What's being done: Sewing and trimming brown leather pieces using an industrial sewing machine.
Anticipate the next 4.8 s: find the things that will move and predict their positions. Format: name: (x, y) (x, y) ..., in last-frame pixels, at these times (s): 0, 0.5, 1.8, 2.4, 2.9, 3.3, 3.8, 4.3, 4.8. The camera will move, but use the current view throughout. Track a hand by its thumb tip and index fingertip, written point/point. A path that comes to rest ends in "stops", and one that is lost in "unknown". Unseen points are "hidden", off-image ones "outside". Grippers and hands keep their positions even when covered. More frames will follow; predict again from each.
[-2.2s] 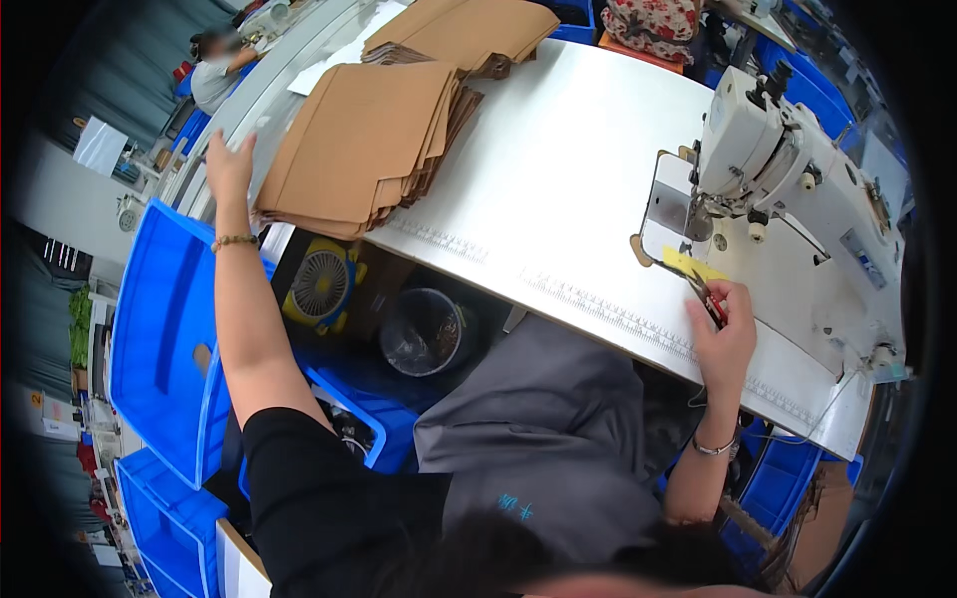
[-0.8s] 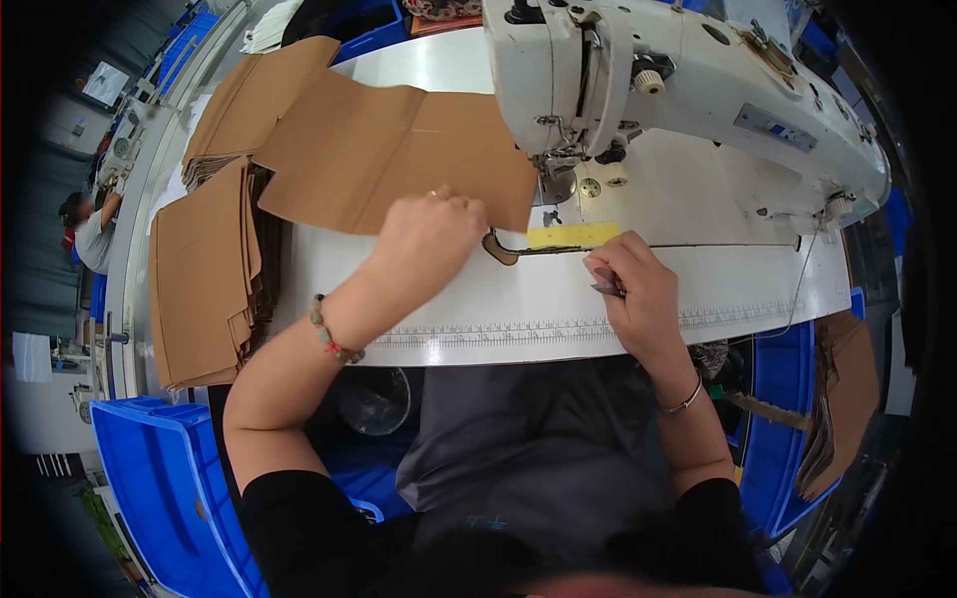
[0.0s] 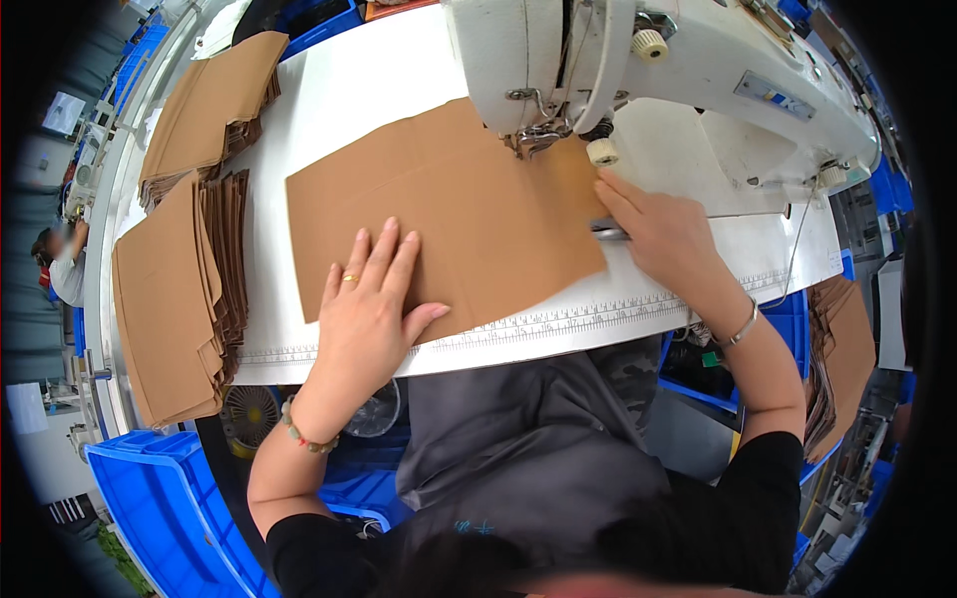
red-handled thread snips: (613, 230) (646, 255) (554, 230) (560, 247) hidden hidden hidden hidden hidden
brown leather panel: (456, 221) (511, 201) (509, 185) (511, 182) (512, 174) stops
left hand: (439, 308)/(408, 236) (521, 284)/(509, 211) (495, 179)/(500, 173) (517, 250)/(512, 187) (552, 259)/(532, 182) (551, 251)/(531, 182) (551, 248)/(529, 180) (557, 240)/(523, 179) (559, 238)/(524, 178)
right hand: (629, 223)/(607, 191) (640, 238)/(619, 205) (540, 219)/(538, 200) (553, 233)/(543, 203) unknown

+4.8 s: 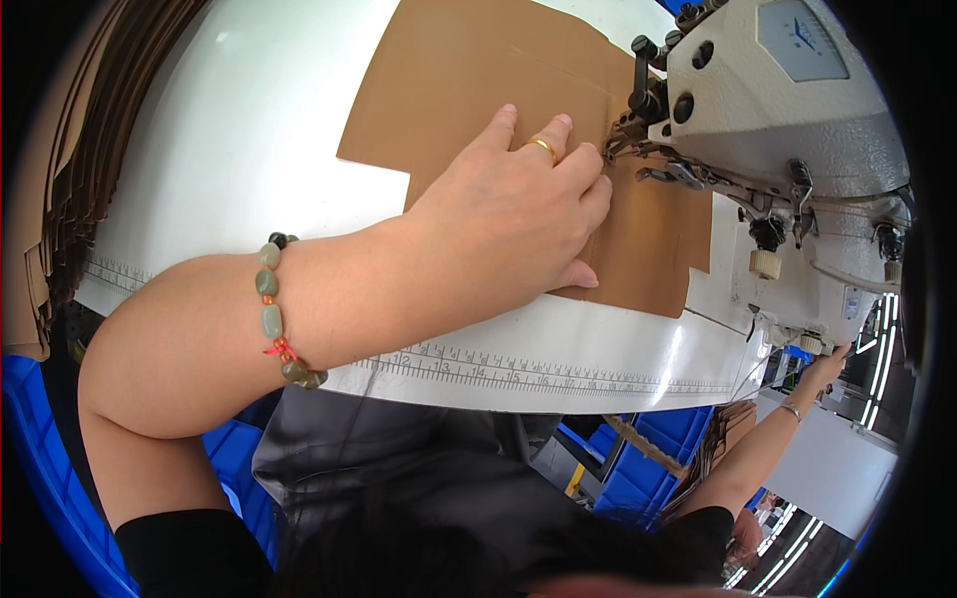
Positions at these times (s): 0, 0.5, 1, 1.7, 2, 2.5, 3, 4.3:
red-handled thread snips: hidden hidden hidden (587, 238) (595, 249) (599, 236) (590, 239) (636, 189)
left hand: (587, 268)/(587, 178) (582, 268)/(583, 178) (556, 268)/(583, 178) (532, 259)/(559, 162) (533, 259)/(561, 164) (535, 262)/(561, 164) (524, 172)/(516, 99) (539, 211)/(546, 117)
right hand: (846, 339)/(830, 340) (839, 343)/(824, 333) (798, 339)/(794, 324) (606, 219)/(605, 176) (597, 229)/(606, 193) (598, 231)/(603, 194) (596, 225)/(616, 214) (627, 193)/(636, 184)

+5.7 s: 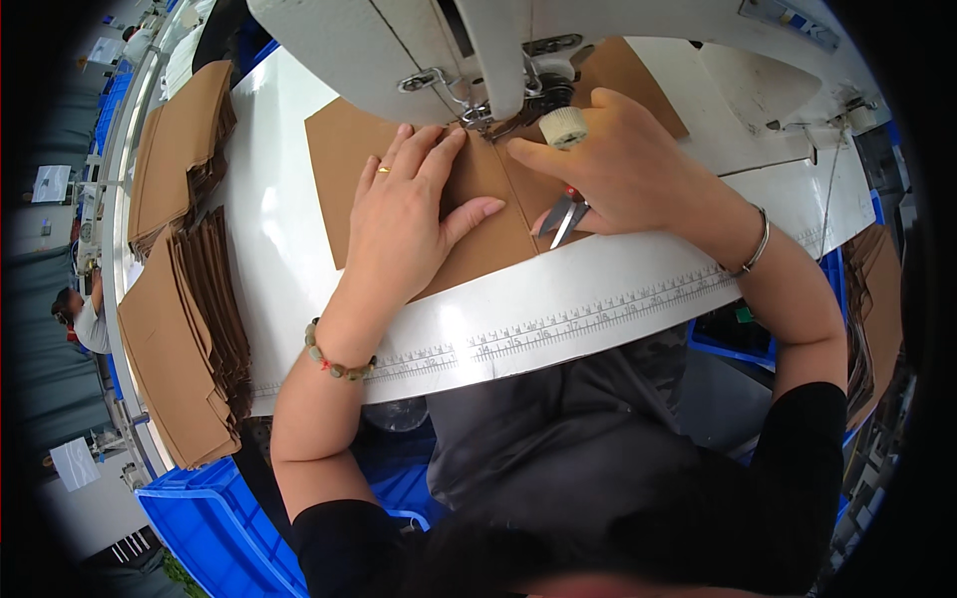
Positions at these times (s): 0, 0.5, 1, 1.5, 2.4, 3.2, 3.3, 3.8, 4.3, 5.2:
red-handled thread snips: (570, 214) (575, 209) (572, 202) (570, 196) (655, 131) (493, 233) (494, 242) (459, 265) (462, 247) (486, 209)
brown leather panel: (493, 161) (494, 155) (495, 154) (498, 149) (485, 144) (438, 277) (444, 272) (436, 270) stops
left hand: (492, 202)/(453, 132) (496, 201)/(453, 130) (498, 195)/(451, 126) (497, 189)/(450, 124) (500, 202)/(465, 140) (436, 274)/(412, 269) (434, 265)/(421, 270) (420, 267)/(411, 273) (383, 292)/(378, 303) (322, 402)/(335, 409)
right hand: (544, 233)/(520, 149) (553, 237)/(531, 145) (542, 221)/(536, 146) (542, 220)/(542, 150) (604, 111)/(583, 154) (494, 256)/(513, 213) (490, 256)/(509, 221) (466, 274)/(471, 252) (468, 254)/(482, 235) (478, 214)/(501, 198)

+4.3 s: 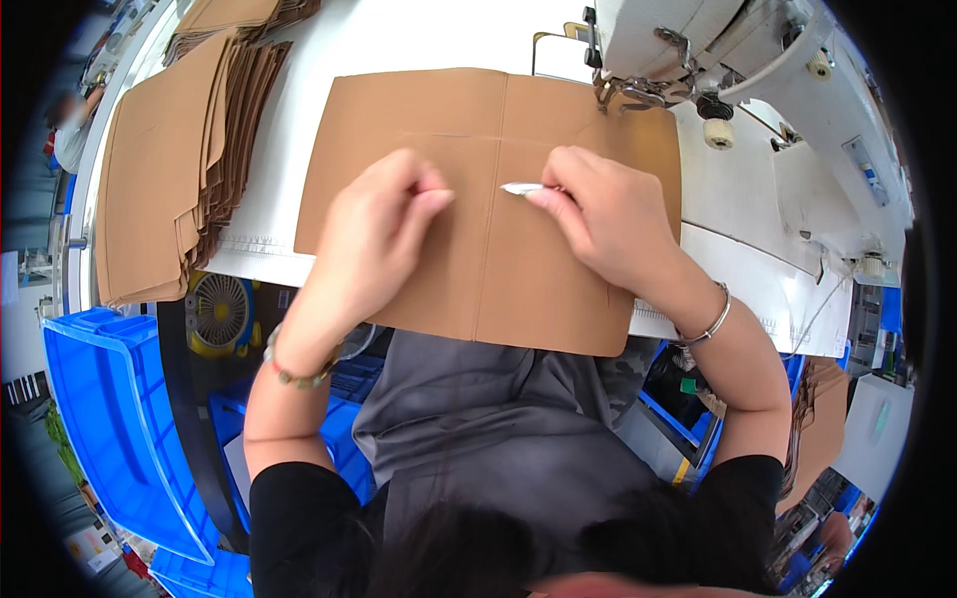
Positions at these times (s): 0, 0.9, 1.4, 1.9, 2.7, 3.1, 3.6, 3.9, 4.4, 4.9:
red-handled thread snips: (532, 190) (565, 171) (556, 173) (568, 164) (547, 205) (547, 215) (539, 231) (537, 262) (688, 245) (843, 301)
brown leather panel: (493, 202) (484, 201) (484, 174) (131, 144) (156, 170) stops
brown leather panel: (232, 12) (232, 12) (232, 12) (232, 12) outside outside outside (402, 24) (549, 159) (582, 139)
left hand: (436, 194)/(425, 201) (280, 293)/(287, 308) (326, 166)/(336, 163) (45, 236)/(51, 223) outside outside outside (465, 128)/(470, 115) (497, 273)/(514, 183) (571, 247)/(580, 161)
right hand: (535, 199)/(556, 189) (557, 171)/(582, 169) (547, 177)/(574, 171) (551, 165)/(574, 160) (544, 209)/(561, 192) (550, 212)/(558, 198) (549, 222)/(550, 197) (548, 236)/(550, 219) (707, 211)/(692, 194) (846, 256)/(852, 246)

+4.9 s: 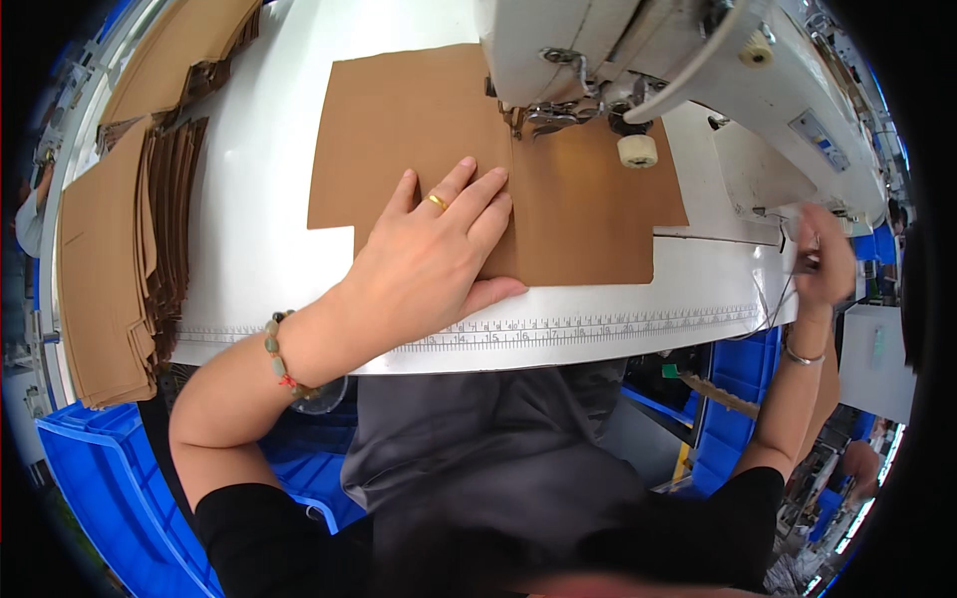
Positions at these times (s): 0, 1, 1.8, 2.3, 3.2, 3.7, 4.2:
red-handled thread snips: (808, 262) hidden hidden hidden (555, 207) (556, 189) (556, 192)
left hand: (508, 282)/(501, 193) (529, 259)/(522, 177) (533, 258)/(520, 173) (526, 257)/(514, 175) (513, 263)/(509, 173) (513, 265)/(503, 173) unknown
right hand: (803, 215)/(808, 205) (889, 211)/(880, 221) (880, 211)/(863, 215) (878, 210)/(863, 206) (558, 184)/(533, 146) (550, 195)/(551, 162) (548, 194)/(561, 163)

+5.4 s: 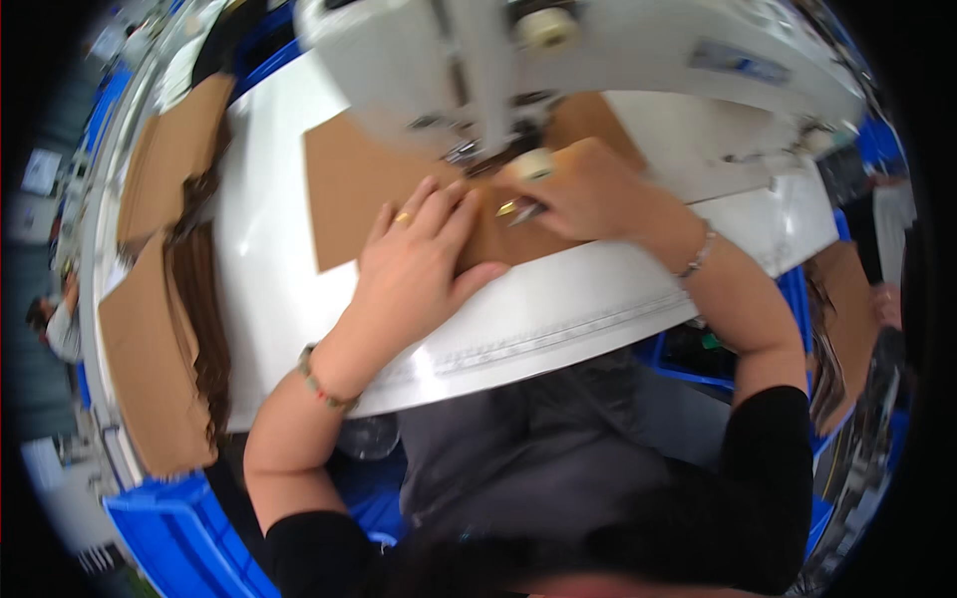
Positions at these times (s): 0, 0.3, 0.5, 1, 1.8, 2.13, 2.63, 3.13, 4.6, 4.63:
red-handled thread snips: (523, 211) (461, 217) (480, 210) (478, 217) (458, 254) (421, 307) (407, 324) (414, 300) (434, 276) (427, 286)
brown leather panel: (476, 187) (459, 176) (472, 166) (414, 244) (384, 327) (386, 334) (386, 328) (390, 327) (165, 347) (153, 368)
left hand: (494, 271)/(467, 193) (459, 277)/(433, 203) (458, 265)/(428, 193) (404, 363)/(385, 290) (382, 306)/(367, 299) (372, 316)/(363, 314) (369, 314)/(363, 296) (281, 424)/(275, 417) (119, 445)/(122, 444) (123, 452)/(125, 455)
right hand: (517, 214)/(502, 190) (472, 216)/(469, 205) (479, 211)/(469, 205) (483, 221)/(492, 208) (468, 271)/(466, 243) (433, 317)/(432, 294) (418, 331)/(423, 313) (420, 311)/(421, 294) (426, 298)/(430, 271) (423, 309)/(427, 278)

